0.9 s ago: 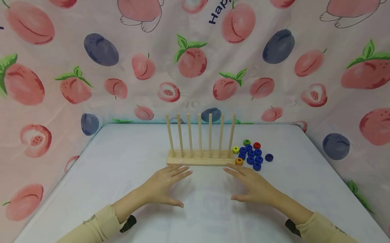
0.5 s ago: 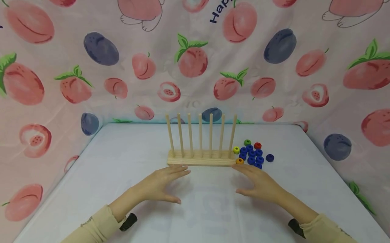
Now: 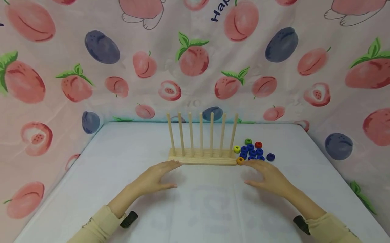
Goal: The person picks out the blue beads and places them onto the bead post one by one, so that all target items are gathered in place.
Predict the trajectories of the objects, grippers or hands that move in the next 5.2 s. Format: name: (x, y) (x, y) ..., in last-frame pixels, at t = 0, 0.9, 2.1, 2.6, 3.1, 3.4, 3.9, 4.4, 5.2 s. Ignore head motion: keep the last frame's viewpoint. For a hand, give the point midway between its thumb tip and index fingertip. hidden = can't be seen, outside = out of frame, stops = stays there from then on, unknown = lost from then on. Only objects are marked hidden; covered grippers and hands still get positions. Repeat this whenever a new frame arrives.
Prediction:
blue wooden bead: (259, 165) (259, 165) (258, 165) (258, 166) (257, 166) (256, 166) (251, 166) (246, 159) (237, 149)
left hand: (181, 174) (168, 157) (176, 156) stops
right hand: (244, 172) (259, 163) (260, 165) (260, 166) (259, 167) (257, 167) (252, 167) (247, 160) (238, 149)

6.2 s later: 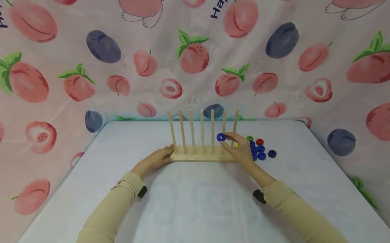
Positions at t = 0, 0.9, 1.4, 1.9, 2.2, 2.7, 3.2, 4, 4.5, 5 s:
blue wooden bead: (221, 137) (202, 126) (190, 121) (183, 110) (181, 107) (180, 107) (180, 107) (185, 151) stops
right hand: (222, 138) (203, 127) (191, 122) (185, 111) (181, 107) stops

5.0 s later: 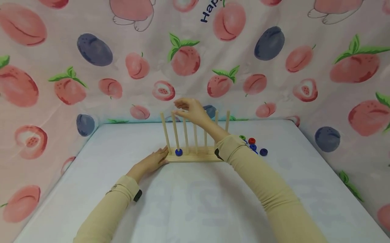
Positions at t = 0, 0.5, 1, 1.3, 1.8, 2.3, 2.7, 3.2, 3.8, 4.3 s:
right hand: (175, 108) (176, 107) (179, 106) (186, 107) (197, 106) (216, 111) (226, 118) (236, 128) (246, 137) (252, 143)

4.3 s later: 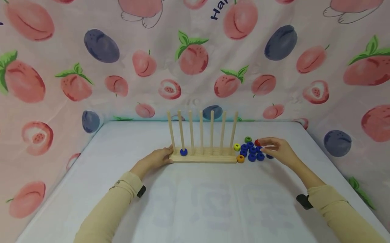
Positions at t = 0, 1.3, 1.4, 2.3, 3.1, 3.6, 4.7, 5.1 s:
blue wooden bead: (260, 157) (261, 156) (260, 156) (258, 154) (250, 155) (239, 159) (217, 159) (208, 158)
right hand: (260, 145) (263, 156) (262, 156) (261, 156) (250, 155) (239, 159) (217, 159) (209, 159)

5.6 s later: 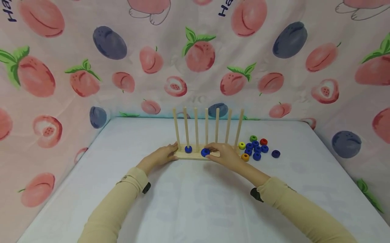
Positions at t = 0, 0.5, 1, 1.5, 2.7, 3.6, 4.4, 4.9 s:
blue wooden bead: (205, 153) (199, 150) (193, 145) (191, 140) (187, 117) (186, 106) stops
right hand: (206, 152) (199, 150) (194, 145) (192, 140) (190, 117) (189, 108) (185, 106) (185, 106)

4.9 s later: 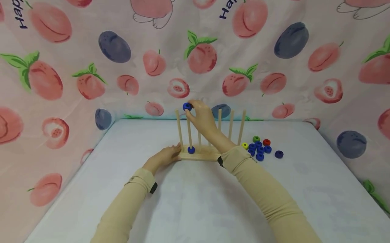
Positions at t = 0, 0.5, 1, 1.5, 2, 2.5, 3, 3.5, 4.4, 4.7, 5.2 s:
blue wooden bead: (187, 107) (191, 146) stops
right hand: (187, 107) (187, 107) (189, 106) (189, 107) (191, 106) (203, 114) (218, 127) (239, 139) (258, 148) (262, 151) (261, 154)

